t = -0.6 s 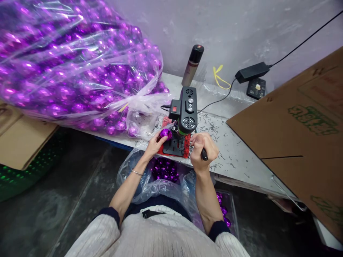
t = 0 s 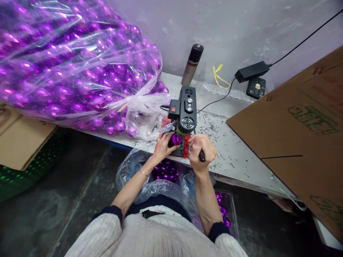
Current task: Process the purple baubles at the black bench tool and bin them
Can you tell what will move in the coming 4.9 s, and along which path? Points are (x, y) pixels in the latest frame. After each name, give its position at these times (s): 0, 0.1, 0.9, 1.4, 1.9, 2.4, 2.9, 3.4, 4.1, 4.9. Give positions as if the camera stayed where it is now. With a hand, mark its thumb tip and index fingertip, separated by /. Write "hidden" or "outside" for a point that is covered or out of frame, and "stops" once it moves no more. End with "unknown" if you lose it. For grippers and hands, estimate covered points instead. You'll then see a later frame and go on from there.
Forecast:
shiny purple bauble: (176, 139) (176, 139) (175, 140) (175, 140) (175, 139) (175, 141) (163, 162) hidden hidden hidden
shiny purple bauble: hidden hidden hidden hidden hidden hidden hidden hidden (160, 144) (170, 135)
black-handled drill press lever: (202, 155) (201, 155) (196, 159) (192, 161) (191, 160) (195, 159) (195, 158) (194, 158) (201, 153) (198, 156)
left hand: (179, 146)/(175, 133) (179, 146)/(175, 132) (177, 148)/(176, 133) (177, 148)/(176, 133) (177, 147)/(176, 134) (177, 147)/(176, 133) (159, 138)/(160, 129) (152, 112)/(151, 111) (160, 141)/(162, 141) (158, 141)/(159, 130)
right hand: (195, 140)/(188, 147) (195, 140)/(188, 147) (191, 146)/(186, 151) (187, 151)/(183, 152) (188, 152)/(183, 153) (193, 146)/(187, 152) (192, 146)/(185, 152) (191, 147)/(185, 152) (196, 139)/(189, 147) (194, 142)/(187, 149)

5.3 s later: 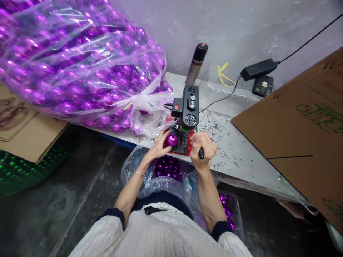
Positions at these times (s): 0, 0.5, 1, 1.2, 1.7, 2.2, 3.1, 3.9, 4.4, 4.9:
shiny purple bauble: (172, 141) (178, 139) (174, 141) (165, 139) (167, 137) (176, 136) (179, 138) (179, 138) hidden hidden
black-handled drill press lever: (201, 152) (200, 152) (201, 152) (201, 153) (205, 148) (205, 148) (194, 156) (196, 155) stops
left hand: (171, 146)/(172, 131) (167, 146)/(167, 130) (179, 148)/(174, 132) (169, 142)/(165, 132) (166, 136)/(165, 130) (179, 142)/(173, 131) (183, 144)/(178, 132) (183, 144)/(178, 131) (161, 140)/(159, 129) (154, 112)/(151, 112)
right hand: (196, 139)/(189, 144) (196, 139)/(189, 145) (196, 139)/(190, 145) (196, 138)/(190, 146) (199, 132)/(193, 140) (199, 133)/(193, 140) (190, 147)/(187, 149) (195, 143)/(188, 149) stops

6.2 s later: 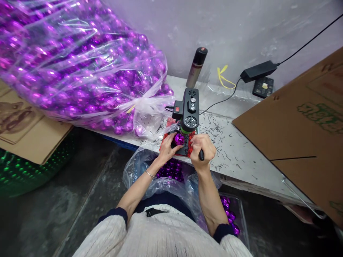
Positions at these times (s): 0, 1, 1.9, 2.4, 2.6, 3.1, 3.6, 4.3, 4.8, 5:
shiny purple bauble: (179, 139) (181, 139) (181, 159) hidden hidden hidden hidden hidden hidden hidden
shiny purple bauble: hidden hidden hidden hidden hidden (154, 120) (167, 134) (179, 139) stops
black-handled drill press lever: (201, 153) (195, 158) (201, 155) (198, 156) (197, 156) (198, 156) (207, 148) (205, 151) (201, 155) (196, 158)
left hand: (183, 146)/(178, 133) (184, 146)/(180, 133) (179, 170)/(178, 151) unknown
right hand: (197, 140)/(191, 146) (192, 149)/(188, 151) (197, 142)/(190, 147) (195, 144)/(189, 150) (195, 144)/(189, 150) (195, 144)/(189, 149) (200, 135)/(194, 144) (200, 136)/(193, 144) (196, 142)/(190, 148) (192, 147)/(188, 150)

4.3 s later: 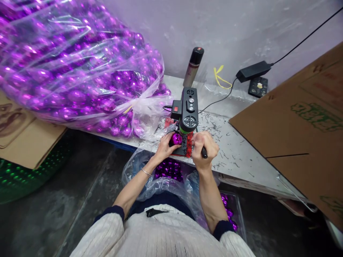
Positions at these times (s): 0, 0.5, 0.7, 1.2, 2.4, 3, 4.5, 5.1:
shiny purple bauble: hidden hidden hidden (148, 120) (149, 122) (159, 132) (178, 139) (178, 140)
black-handled drill press lever: (204, 151) (199, 156) (195, 158) (194, 159) (197, 157) (200, 155) (194, 159) (194, 159)
left hand: (181, 146)/(176, 133) (183, 147)/(178, 133) (183, 147)/(178, 134) (183, 147)/(178, 134) (153, 122)/(150, 119) (157, 131)/(159, 126) (183, 146)/(177, 134) (183, 145)/(177, 133)
right hand: (198, 137)/(192, 145) (194, 143)/(189, 148) (191, 148)/(186, 151) (190, 150)/(187, 152) (194, 144)/(189, 151) (196, 141)/(190, 149) (190, 150)/(186, 152) (193, 147)/(187, 151)

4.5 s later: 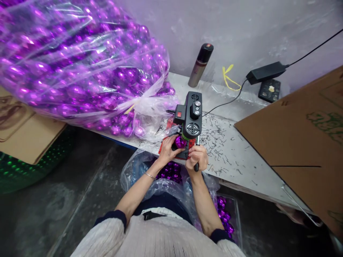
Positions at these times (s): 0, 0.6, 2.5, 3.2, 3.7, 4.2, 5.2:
shiny purple bauble: hidden hidden hidden (155, 127) (163, 142) (178, 142) (181, 142)
black-handled drill press lever: (196, 166) (197, 166) (199, 164) (200, 163) (211, 156) (207, 161) (203, 165)
left hand: (185, 149)/(179, 136) (184, 148)/(180, 135) (145, 123)/(144, 118) (156, 130)/(157, 121) (157, 138)/(164, 137) (181, 148)/(175, 135) (185, 148)/(180, 135)
right hand: (193, 156)/(188, 157) (196, 154)/(189, 157) (195, 152)/(189, 158) (197, 150)/(190, 156) (203, 140)/(198, 146) (201, 144)/(195, 149) (198, 150)/(191, 155)

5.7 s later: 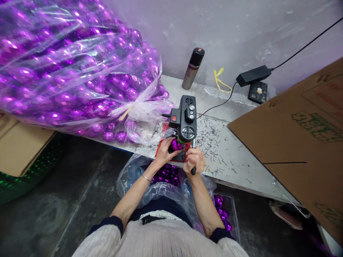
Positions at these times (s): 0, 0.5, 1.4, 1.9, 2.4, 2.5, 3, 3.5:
shiny purple bauble: hidden hidden hidden hidden (156, 121) (155, 126) (164, 144) (174, 142)
black-handled drill press lever: (193, 168) (188, 167) (197, 167) (196, 168) (196, 167) (196, 167) (200, 166) (199, 166)
left hand: (181, 151)/(177, 138) (180, 151)/(176, 138) (155, 129)/(159, 125) (167, 120)/(165, 124) (164, 120)/(161, 119) (159, 127)/(153, 120) (167, 147)/(161, 135) (178, 149)/(173, 136)
right hand: (191, 159)/(186, 161) (187, 160)/(183, 161) (195, 153)/(187, 160) (194, 153)/(187, 161) (193, 154)/(187, 161) (193, 154)/(187, 161) (196, 152)/(188, 159) (196, 152)/(188, 157)

